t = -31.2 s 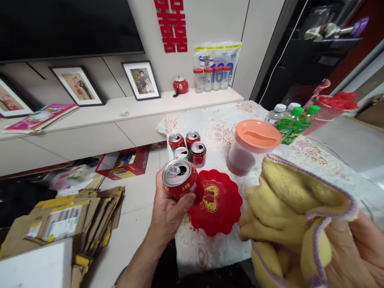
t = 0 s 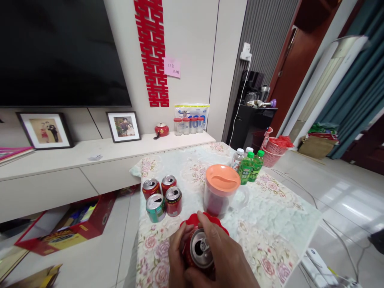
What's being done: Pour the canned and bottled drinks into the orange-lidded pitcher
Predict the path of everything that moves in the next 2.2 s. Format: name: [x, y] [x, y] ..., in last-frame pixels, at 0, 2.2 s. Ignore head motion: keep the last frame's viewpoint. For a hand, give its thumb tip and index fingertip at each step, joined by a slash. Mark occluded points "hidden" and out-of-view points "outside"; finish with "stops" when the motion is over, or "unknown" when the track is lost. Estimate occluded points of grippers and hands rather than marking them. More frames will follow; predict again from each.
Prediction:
red drink can: [200, 250] [264, 181]
right hand: [204, 272]/[198, 214] [260, 170]/[265, 165]

